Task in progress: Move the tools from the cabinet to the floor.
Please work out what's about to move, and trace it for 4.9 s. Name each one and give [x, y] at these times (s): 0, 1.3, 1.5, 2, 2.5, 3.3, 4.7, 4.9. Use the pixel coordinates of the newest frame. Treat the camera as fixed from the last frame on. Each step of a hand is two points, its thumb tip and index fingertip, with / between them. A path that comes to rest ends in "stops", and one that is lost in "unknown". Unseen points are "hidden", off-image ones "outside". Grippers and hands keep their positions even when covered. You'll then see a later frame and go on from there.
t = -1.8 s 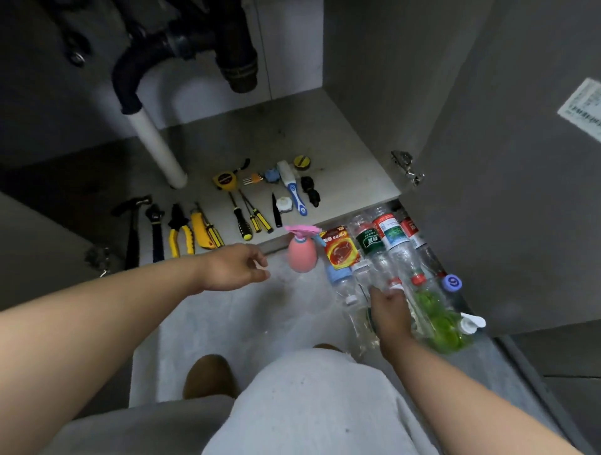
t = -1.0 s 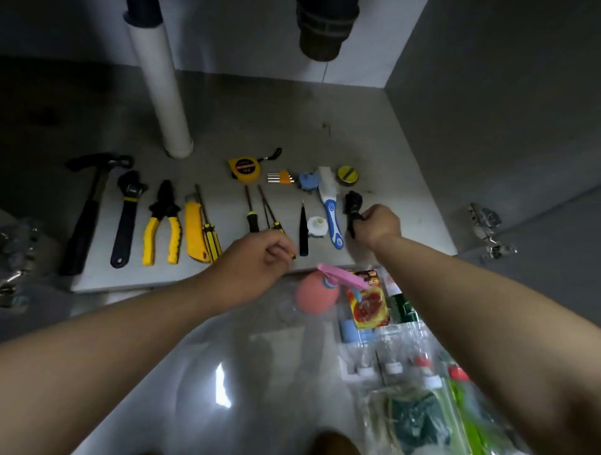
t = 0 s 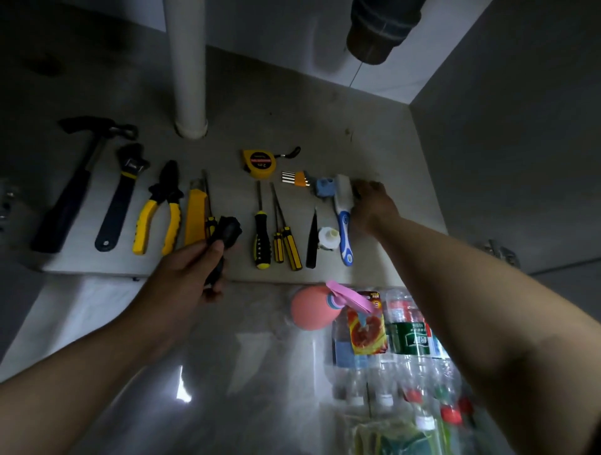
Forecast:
small black bundle: [222, 246] [134, 301] [137, 301] [120, 316] stops
yellow-labelled tape roll: [361, 189] [237, 306] [233, 303] stops
blue and white brush: [344, 219] [344, 219] [344, 219] [344, 219] [347, 217] [222, 223] [146, 330] [147, 329]
white round fitting: [329, 238] [329, 238] [329, 238] [329, 238] [329, 238] hidden [260, 314] [261, 312]
left hand: [218, 244]/[237, 250] [138, 308]/[141, 285] [130, 313]/[138, 283] [243, 310]/[258, 310] [269, 256]/[284, 253] [231, 225]/[242, 231] [129, 342]/[146, 316] [129, 338]/[148, 312]
right hand: [353, 212]/[355, 184] [238, 322]/[238, 285] [244, 322]/[246, 280] [314, 256]/[299, 252] [345, 245]/[355, 243] [295, 242]/[285, 239] [275, 315]/[263, 303] [276, 316]/[265, 300]

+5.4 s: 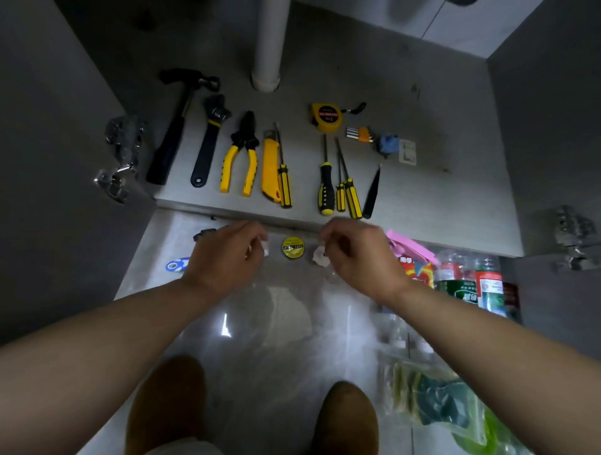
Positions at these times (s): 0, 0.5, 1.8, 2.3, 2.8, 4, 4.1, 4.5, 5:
blue round fitting: [389, 144] [390, 143] [295, 245] [267, 278] [254, 297] [257, 279] stops
black voltage tester pen: [372, 193] [372, 193] [369, 204] [377, 186] [306, 292] [328, 273] stops
long yellow striped screwdriver: [349, 183] [349, 183] [349, 183] [349, 183] [349, 183] [349, 183] [349, 183] [349, 178] [306, 177]
small yellow striped screwdriver: [340, 187] [340, 187] [340, 187] [340, 187] [340, 187] [340, 187] [340, 187] [341, 187] [326, 181]
left hand: [259, 244]/[265, 240] [293, 195]/[309, 195] [302, 262]/[308, 243] [276, 290]/[273, 279] [258, 302]/[267, 290] [290, 245]/[292, 241] [296, 237]/[299, 238] [304, 212]/[311, 214] [318, 186]/[322, 192]
right hand: [336, 239]/[325, 237] [388, 153]/[393, 132] [364, 198]/[376, 197] [365, 184]/[379, 182] [313, 296]/[316, 291] [338, 221]/[331, 205] [351, 200]/[350, 185] [350, 210]/[364, 191] [313, 215]/[316, 203]

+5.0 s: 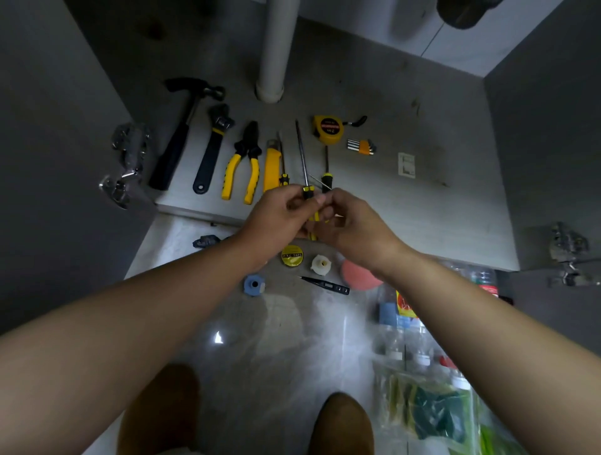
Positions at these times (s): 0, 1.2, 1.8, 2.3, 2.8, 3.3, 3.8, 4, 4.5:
long yellow striped screwdriver: [307, 188] [268, 318] [271, 315] [278, 307] [272, 310] stops
small yellow striped screwdriver: [327, 192] [323, 300] [343, 322] stops
black-handled screwdriver: [327, 178] [327, 178] [327, 178] [327, 178] [325, 188] [265, 159] [257, 159] [264, 177] [245, 304]
hex key set in orange holder: [362, 146] [362, 146] [362, 146] [362, 146] [362, 146] [362, 146] [354, 160] [354, 179] [313, 307]
left hand: [319, 196]/[322, 202] [265, 339]/[262, 335] [267, 333]/[263, 320] [281, 309]/[278, 304] [292, 203]/[299, 205] [276, 162]/[286, 177] [269, 165]/[274, 183] [274, 185]/[273, 205] [241, 311]/[236, 313]
right hand: [313, 225]/[316, 213] [329, 311]/[331, 312] [353, 327]/[349, 317] [327, 266]/[326, 269] [316, 206]/[328, 204] [333, 168]/[328, 171] [356, 177]/[364, 158] [351, 190]/[361, 188] [317, 308]/[316, 314]

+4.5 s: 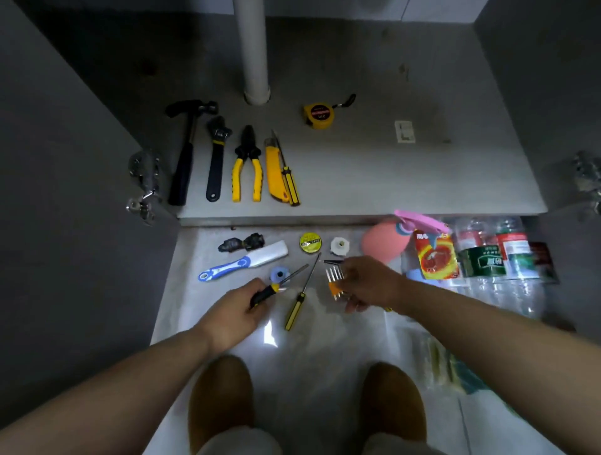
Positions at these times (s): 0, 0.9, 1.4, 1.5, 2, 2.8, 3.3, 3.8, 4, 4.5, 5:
black-handled screwdriver: [270, 290] [250, 280] [241, 279] stops
long yellow striped screwdriver: [285, 171] [285, 171] [285, 171] [285, 171] [276, 176] [248, 172] [275, 250] [240, 316] [242, 305] stops
yellow tape measure: [319, 115] [319, 115] [319, 115] [319, 115] [319, 115] [314, 133] [330, 255] [342, 321] [337, 316] stops
black claw hammer: [187, 147] [187, 147] [187, 147] [187, 147] [187, 147] [187, 147] [187, 147] [187, 147] [187, 147] [190, 134] [192, 137]
left hand: [271, 300]/[267, 302] [237, 294]/[241, 281] [262, 215]/[267, 208] [262, 205]/[268, 198] [286, 161]/[280, 165] [259, 170]/[262, 173] [275, 260]/[282, 261] [233, 328]/[239, 325] [235, 312]/[239, 307] [206, 171]/[198, 143] [202, 159]/[192, 151]
right hand: [341, 285]/[341, 290] [353, 299]/[344, 290] [302, 205]/[307, 192] [284, 201]/[299, 186] [289, 204]/[292, 204] [316, 149]/[303, 129] [323, 276]/[329, 238] [351, 336]/[328, 301] [339, 327]/[324, 294] [290, 195]/[289, 200] [292, 187]/[282, 186]

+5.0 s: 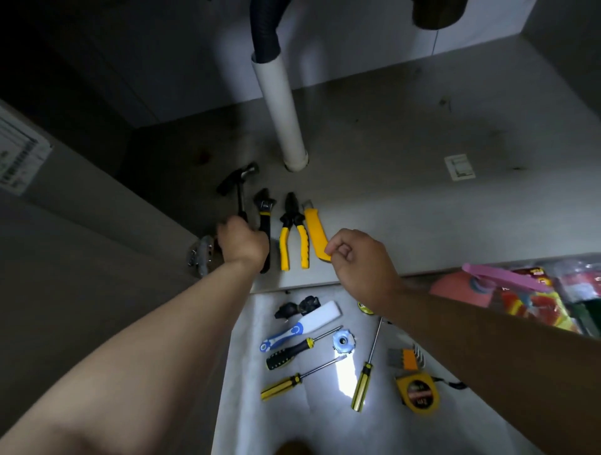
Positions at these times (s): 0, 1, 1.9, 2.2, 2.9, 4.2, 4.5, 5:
black claw hammer: [241, 214] [385, 233] outside [524, 436] [494, 396] outside stops
yellow utility knife: [316, 232] [331, 255] [316, 396] [316, 424] [332, 412] [317, 423] stops
black adjustable wrench: [265, 227] [265, 227] [265, 227] [265, 227] [265, 227] [337, 242] [378, 241] [409, 316]
yellow-handled pliers: [293, 228] [293, 228] [293, 228] [293, 228] [293, 228] [293, 228] [293, 228] [290, 261]
left hand: [250, 234]/[242, 227] [326, 228]/[314, 207] [306, 392]/[303, 383] [297, 425]/[302, 401] [311, 422]/[324, 384] [332, 275]/[339, 267] [304, 238]/[283, 233] [307, 282]/[284, 269]
right hand: [339, 253]/[328, 253] [381, 235]/[371, 239] [527, 452]/outside [512, 448]/[508, 423] [512, 430]/[490, 386] [323, 245]/[312, 246] [365, 245]/[354, 252] [404, 316]/[402, 341]

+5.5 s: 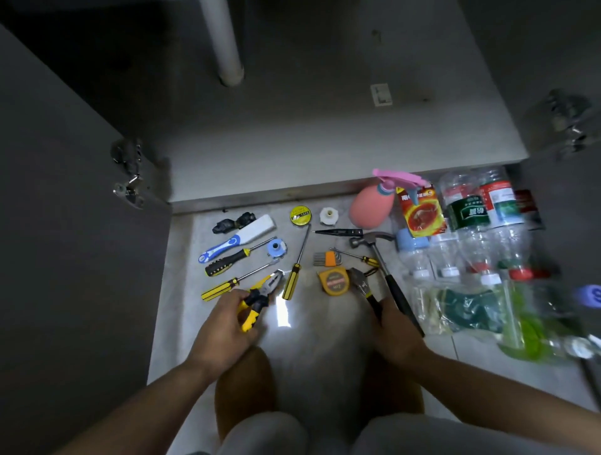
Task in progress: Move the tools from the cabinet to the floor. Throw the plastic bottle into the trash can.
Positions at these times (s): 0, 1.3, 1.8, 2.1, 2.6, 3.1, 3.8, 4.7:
black claw hammer: [389, 277] [369, 265] [373, 264] [365, 274] [378, 287] stops
black adjustable wrench: [372, 302] [344, 284] stops
yellow-handled pliers: [256, 300] [258, 291] [260, 292] [260, 292] [249, 320] stops
clear plastic bottle with green label: [470, 221] [470, 221] [470, 221] [470, 221] [470, 221] [467, 220] [462, 219] [433, 220]
left hand: [264, 325]/[253, 294] [260, 313]/[249, 289] [261, 311]/[250, 289] [261, 311]/[250, 288] [306, 277]/[299, 275] [427, 239]/[411, 242] [507, 224]/[496, 212] [469, 215]/[451, 200]
right hand: [366, 321]/[375, 314] [369, 306]/[366, 272] [370, 299]/[368, 271] [359, 310]/[359, 277] [404, 289]/[397, 268] [459, 251]/[500, 222] [452, 250]/[471, 233] [484, 233]/[533, 209]

